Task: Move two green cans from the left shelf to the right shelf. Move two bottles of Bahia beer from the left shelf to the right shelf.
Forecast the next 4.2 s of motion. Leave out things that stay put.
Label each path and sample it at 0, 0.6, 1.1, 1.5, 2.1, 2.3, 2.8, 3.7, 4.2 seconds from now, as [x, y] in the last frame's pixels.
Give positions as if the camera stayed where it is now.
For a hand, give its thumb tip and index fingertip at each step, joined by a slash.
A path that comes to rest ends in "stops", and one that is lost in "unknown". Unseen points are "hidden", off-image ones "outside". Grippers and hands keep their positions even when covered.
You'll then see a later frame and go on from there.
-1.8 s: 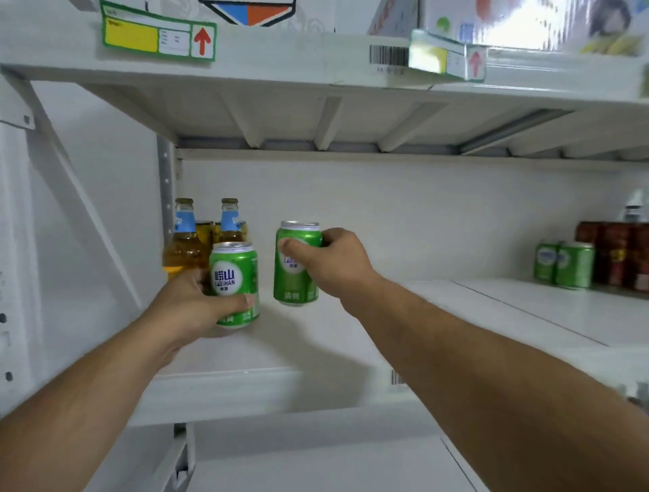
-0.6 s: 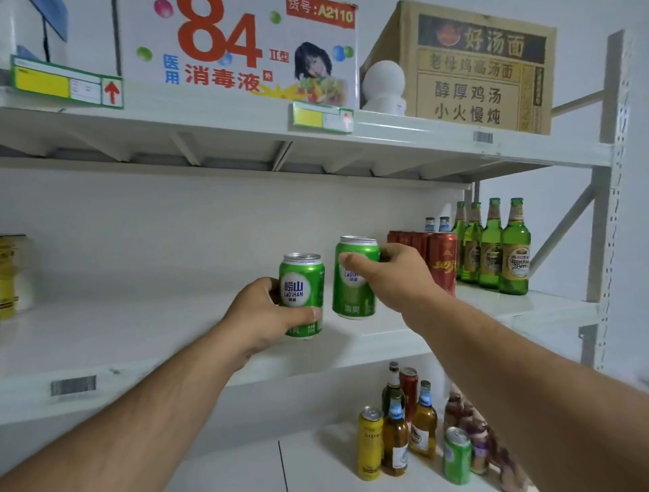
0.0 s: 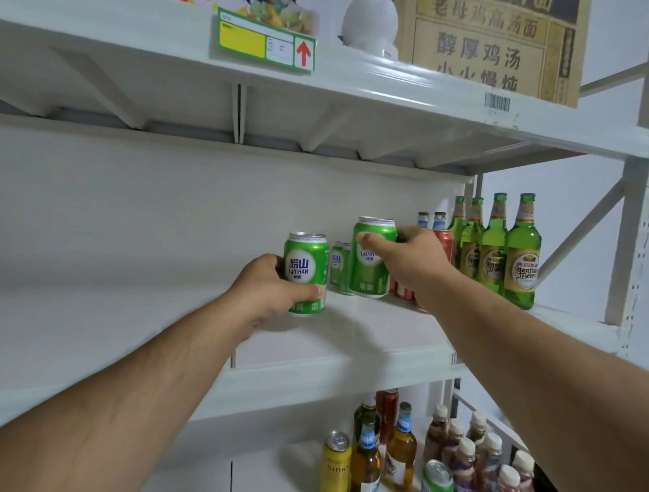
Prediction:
green Laoshan can: [305, 273] [332, 269] [331, 276] [343, 275] [380, 285] [377, 285] [381, 280] stops
green Laoshan can: [372, 257] [369, 275] [366, 275] [366, 262] stops
left hand: [324, 294]/[303, 276] [353, 284]/[334, 271] [350, 291]/[332, 278] [366, 291]/[345, 275] [402, 302]/[388, 288] [398, 302]/[383, 287] [368, 307]/[329, 271] unknown
right hand: [361, 235]/[371, 242] [357, 261]/[367, 264] [354, 263]/[363, 266] [382, 271]/[391, 276] [428, 293]/[418, 272] [430, 295]/[419, 273] [406, 316]/[382, 272] unknown

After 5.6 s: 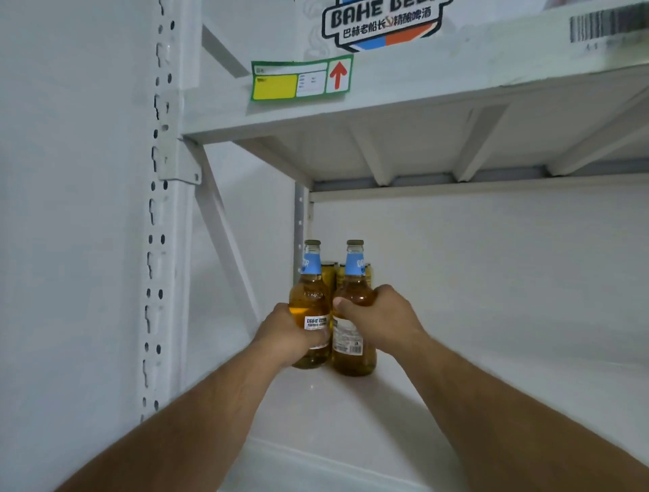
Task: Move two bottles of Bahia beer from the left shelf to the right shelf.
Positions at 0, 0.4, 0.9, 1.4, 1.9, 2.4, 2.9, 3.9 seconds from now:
Bahe beer bottle with blue neck label: [310, 310] [314, 311] [327, 312] [406, 308] outside outside hidden outside
Bahe beer bottle with blue neck label: [354, 313] [357, 316] [386, 304] [507, 293] outside hidden hidden hidden
left hand: [338, 337]/[313, 320] [336, 342]/[314, 326] [347, 340]/[331, 322] [434, 354]/[416, 328] outside unknown
right hand: [336, 298]/[357, 303] [337, 304]/[361, 306] [365, 286]/[392, 292] [482, 275]/[510, 280] outside unknown

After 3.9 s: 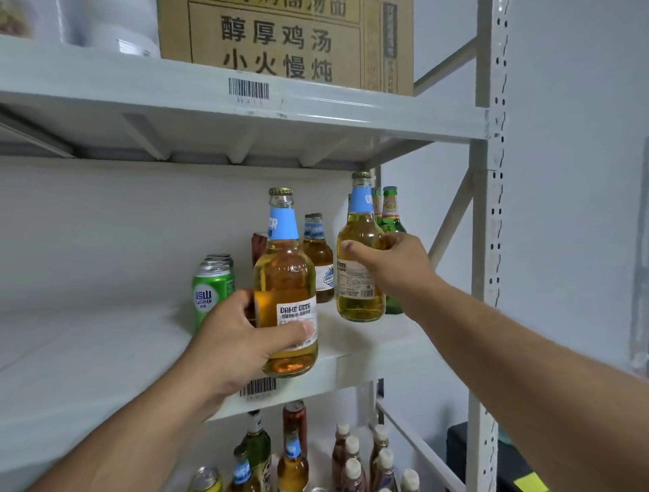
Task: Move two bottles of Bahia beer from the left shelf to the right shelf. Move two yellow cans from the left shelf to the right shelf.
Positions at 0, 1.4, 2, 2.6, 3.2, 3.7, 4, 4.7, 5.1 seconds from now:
Bahe beer bottle with blue neck label: [284, 290] [314, 283] [351, 268] [343, 272] [326, 269] stops
Bahe beer bottle with blue neck label: [361, 255] [328, 265] [320, 251] stops
left hand: [317, 334]/[293, 305] [340, 318]/[316, 293] [372, 295]/[349, 278] [363, 297]/[345, 282] [316, 329]/[290, 288] outside outside outside outside
right hand: [343, 242]/[357, 240] [312, 256]/[330, 257] [388, 275]/[382, 258] [382, 289]/[381, 262] [335, 311]/[321, 271] outside outside outside outside

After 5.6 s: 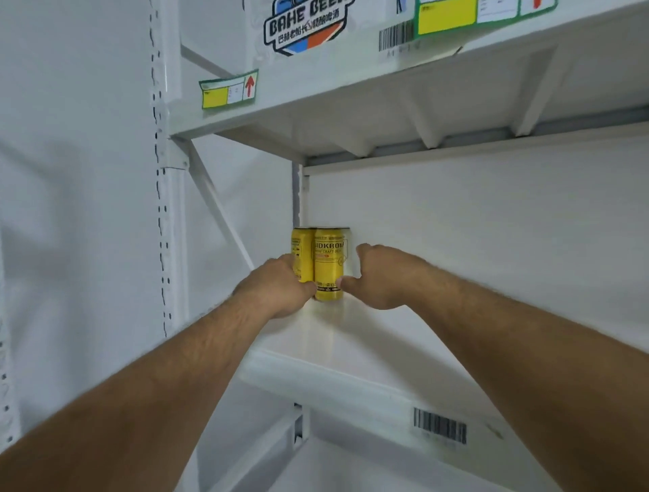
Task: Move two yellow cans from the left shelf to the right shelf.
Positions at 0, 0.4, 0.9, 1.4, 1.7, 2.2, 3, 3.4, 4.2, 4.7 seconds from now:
tall yellow can: [302, 259] [302, 259] [301, 261] [302, 263] [311, 257] [393, 259] outside outside outside outside
tall yellow can: [329, 264] [329, 264] [329, 263] [334, 266] [351, 254] [464, 244] outside outside outside outside
left hand: [317, 281]/[295, 259] [297, 270]/[285, 256] [312, 276]/[307, 267] [311, 281]/[303, 267] [318, 273]/[314, 260] [407, 285]/[398, 263] outside outside outside outside
right hand: [337, 277]/[361, 256] [318, 258]/[344, 251] [305, 242]/[331, 247] [311, 245]/[329, 250] [327, 234]/[341, 238] [435, 213]/[451, 220] outside outside outside outside

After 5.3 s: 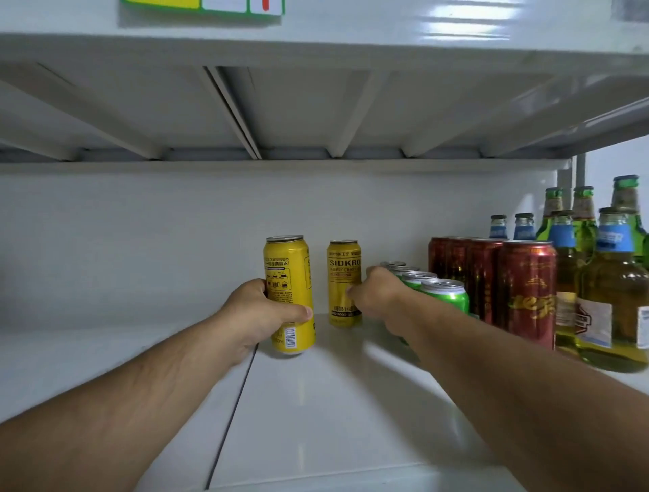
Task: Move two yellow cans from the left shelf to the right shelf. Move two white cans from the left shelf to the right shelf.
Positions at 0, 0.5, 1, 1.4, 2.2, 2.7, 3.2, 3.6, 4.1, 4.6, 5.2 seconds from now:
tall yellow can: [289, 294] [347, 282] [352, 289] stops
left hand: [314, 319]/[298, 298] [372, 304]/[351, 286] [377, 311]/[355, 294] [331, 323]/[301, 282] outside outside outside outside outside outside outside
right hand: [355, 292]/[358, 288] [375, 321]/[375, 316] [378, 340]/[370, 329] [370, 336]/[363, 333] outside/[10, 338] outside outside outside outside outside outside

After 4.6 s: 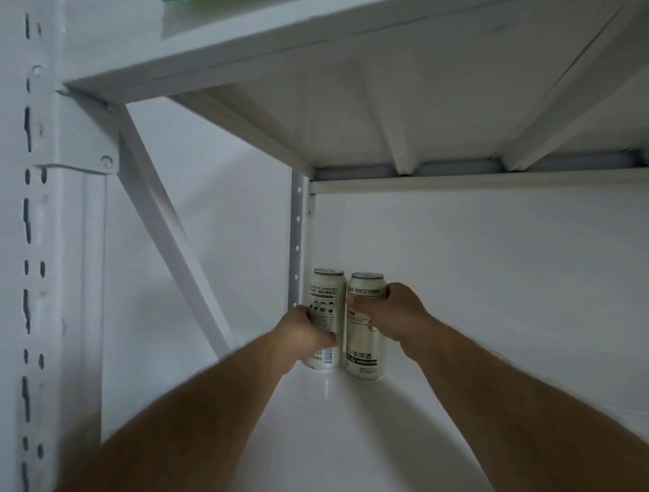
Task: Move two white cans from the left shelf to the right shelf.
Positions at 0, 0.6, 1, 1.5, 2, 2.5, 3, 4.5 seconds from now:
tall white can: [326, 318] [365, 308] [522, 356] outside outside outside outside outside
tall white can: [366, 325] [433, 309] [644, 360] outside outside outside outside hidden
left hand: [340, 348]/[335, 329] [382, 342]/[372, 316] [563, 424]/[528, 364] unknown
right hand: [347, 295]/[355, 302] [415, 274]/[429, 284] outside unknown

